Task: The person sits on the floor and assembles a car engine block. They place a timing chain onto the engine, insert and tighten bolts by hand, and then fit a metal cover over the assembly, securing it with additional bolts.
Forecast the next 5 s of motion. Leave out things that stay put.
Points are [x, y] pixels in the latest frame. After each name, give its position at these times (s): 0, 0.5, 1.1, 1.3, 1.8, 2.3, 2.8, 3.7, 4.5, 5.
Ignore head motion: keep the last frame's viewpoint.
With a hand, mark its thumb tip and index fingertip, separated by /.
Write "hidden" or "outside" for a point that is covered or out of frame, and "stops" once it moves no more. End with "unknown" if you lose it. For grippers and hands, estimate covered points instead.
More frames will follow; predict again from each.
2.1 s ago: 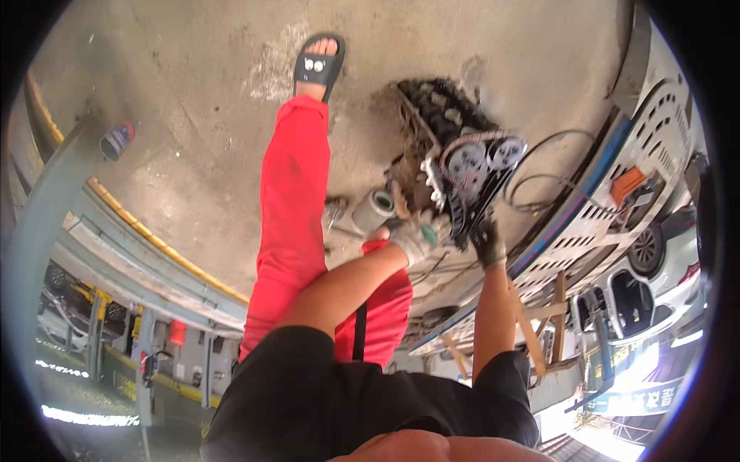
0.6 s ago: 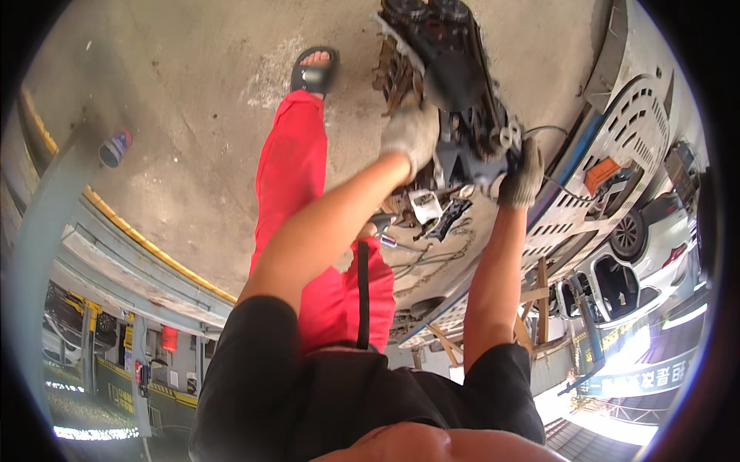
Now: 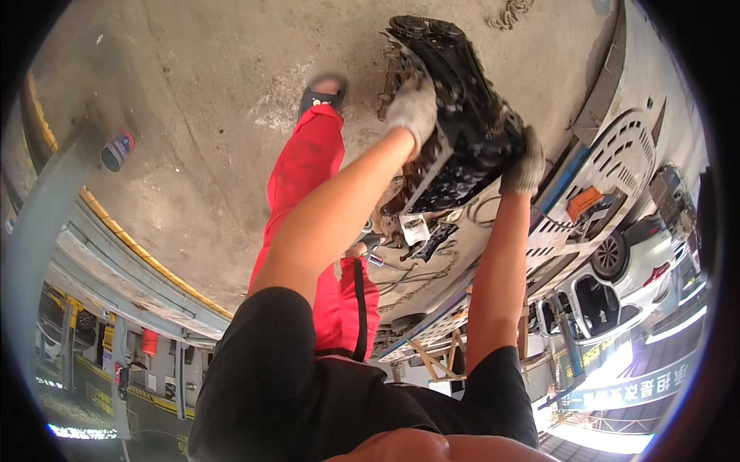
engine block with timing chain: [453, 115] [457, 168] [426, 206] [412, 200] [406, 197] [447, 222] stops
small metal chain tensioner: hidden hidden hidden hidden hidden hidden [372, 270] [397, 234] [401, 235] [393, 232]
left hand: [414, 108]/[416, 93] [437, 210]/[428, 201] [374, 229]/[364, 224] [356, 129]/[350, 118] [371, 90]/[368, 80] [352, 233]/[355, 221] [371, 276]/[376, 265] [406, 237]/[407, 223] [400, 235]/[406, 225] [405, 238]/[436, 234]
right hand: [532, 130]/[519, 122] [506, 224]/[497, 212] [458, 233]/[447, 223] [450, 236]/[441, 227] [449, 238]/[442, 233] [448, 252]/[447, 247] [372, 272]/[367, 263] [392, 238]/[384, 232] stops

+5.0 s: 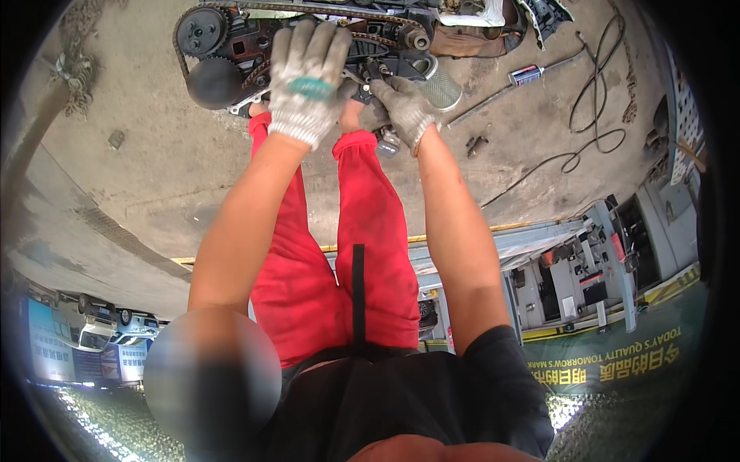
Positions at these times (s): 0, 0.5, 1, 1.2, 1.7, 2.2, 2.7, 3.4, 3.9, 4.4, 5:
cordless impact wrench: [387, 141] [387, 141] [387, 141] [387, 141] [387, 141] [387, 141] [387, 141] [387, 141] [387, 141] [387, 141] [402, 120]
left hand: [349, 82]/[348, 32] [359, 76]/[362, 26] [357, 70]/[358, 23] [352, 69]/[359, 22] [355, 69]/[361, 25] [354, 68]/[363, 25] [354, 64]/[365, 27] [351, 69]/[364, 29] [351, 65]/[360, 28] [345, 73]/[359, 28] [329, 67]/[339, 15]
right hand: [372, 82]/[372, 95] [373, 80]/[378, 95] [371, 79]/[373, 93] [365, 78]/[363, 91] [389, 93]/[388, 83] [361, 76]/[379, 69] [361, 77]/[387, 80] [366, 81]/[381, 89] [356, 75]/[374, 81] [372, 75]/[375, 94] [394, 116]/[404, 123]

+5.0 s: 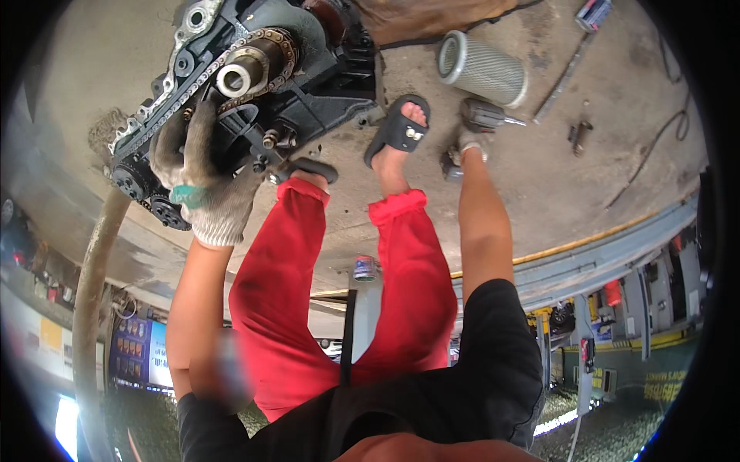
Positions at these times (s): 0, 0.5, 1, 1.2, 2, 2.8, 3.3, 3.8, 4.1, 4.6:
cordless impact wrench: [474, 129] [485, 214] [354, 290] [294, 317] [228, 322] [223, 426] [201, 398] [174, 438] [134, 424] [119, 404]
left hand: [266, 147]/[205, 99] [269, 149]/[228, 92] [286, 137]/[242, 82] [290, 135]/[244, 80] [295, 136]/[246, 78] [281, 322]/[271, 308] [283, 322]/[273, 307] [279, 329]/[265, 310] [288, 329]/[272, 309] [289, 324]/[277, 307]
right hand: [461, 128]/[480, 131] [462, 209]/[470, 196] [377, 277]/[388, 240] [359, 281]/[386, 217] [379, 272]/[413, 216] [381, 269]/[401, 252] [373, 212]/[389, 214] [340, 232]/[363, 214] [291, 184]/[312, 177] [300, 145]/[313, 142]

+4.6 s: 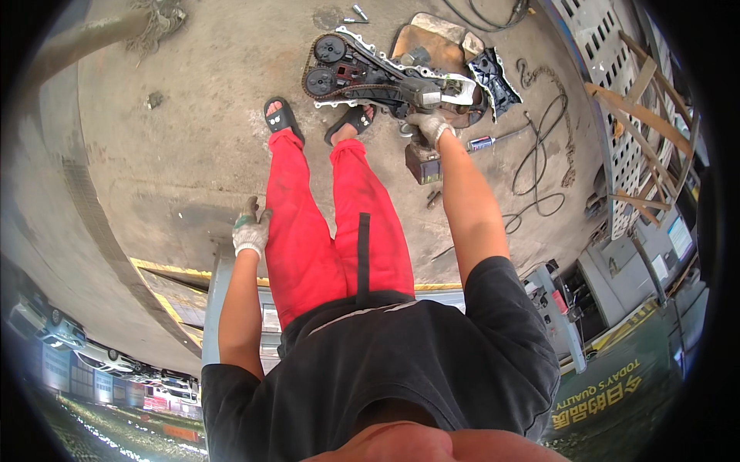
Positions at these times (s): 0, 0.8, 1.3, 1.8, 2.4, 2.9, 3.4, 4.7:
cordless impact wrench: [423, 118] [369, 89] [377, 79] [423, 173] [447, 201] [453, 164] [450, 188] [450, 188]
metal timing cover: [494, 81] [494, 81] [494, 81] [494, 81] [494, 81] [494, 81] [488, 80] [511, 79]
left hand: [266, 212]/[251, 199] [253, 218]/[239, 207] [245, 218]/[232, 207] [246, 173]/[235, 155] [414, 108]/[403, 86] [414, 99]/[413, 88] [421, 93]/[416, 81] [537, 102]/[536, 99]
right hand: [405, 117]/[407, 120] [369, 93]/[372, 96] [375, 89]/[379, 86] [397, 170]/[415, 148] [432, 196]/[442, 191] [443, 171]/[452, 167] [496, 111]/[487, 103] [529, 112]/[551, 106]

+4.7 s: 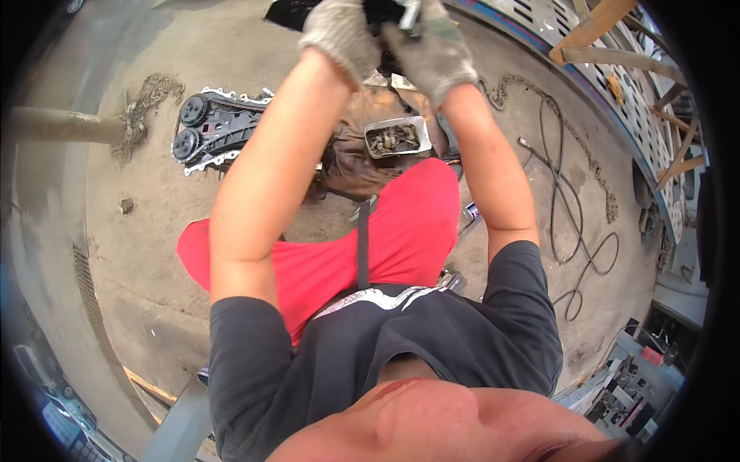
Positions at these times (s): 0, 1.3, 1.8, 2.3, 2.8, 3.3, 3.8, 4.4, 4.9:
metal timing cover: [370, 14] [247, 130] [253, 131] [253, 129] [239, 124] [241, 122] [244, 128] [253, 127] [257, 127]
left hand: outside [170, 134]/[176, 132] [175, 132]/[181, 137] [172, 122]/[164, 128] [154, 110]/[149, 114] [147, 114]/[144, 117] [156, 112]/[150, 119] [163, 109]/[159, 114] [184, 103]/[178, 105]
right hand: [406, 14]/outside [317, 148]/[336, 131] [319, 156]/[336, 138] [323, 154]/[336, 128] [334, 128]/[322, 115] [342, 135]/[337, 125] [331, 149]/[323, 134] [329, 128]/[346, 113] [323, 126]/[340, 114]

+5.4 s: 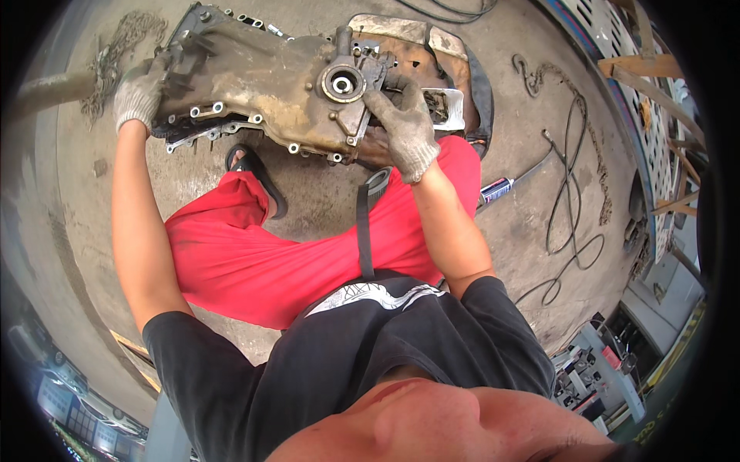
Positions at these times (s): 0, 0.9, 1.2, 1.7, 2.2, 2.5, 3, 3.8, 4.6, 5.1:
metal timing cover: [266, 83] [267, 84] [266, 90] [266, 90] [269, 92] stops
left hand: [161, 60]/[154, 66] [151, 69]/[145, 74] [155, 91]/[145, 95] [158, 91]/[146, 97] [156, 94]/[147, 92] [153, 92]/[140, 93] [152, 96]/[142, 93] [154, 94]/[144, 93] [157, 83]/[146, 87] [154, 91]/[139, 95]
right hand: [365, 92]/[382, 80] [359, 88]/[385, 75] [359, 86]/[384, 71] [360, 87]/[382, 68] [360, 88]/[383, 72] [364, 86]/[377, 77] [365, 87]/[381, 76] [363, 94]/[382, 86] [366, 93]/[378, 91] [369, 102]/[379, 96]

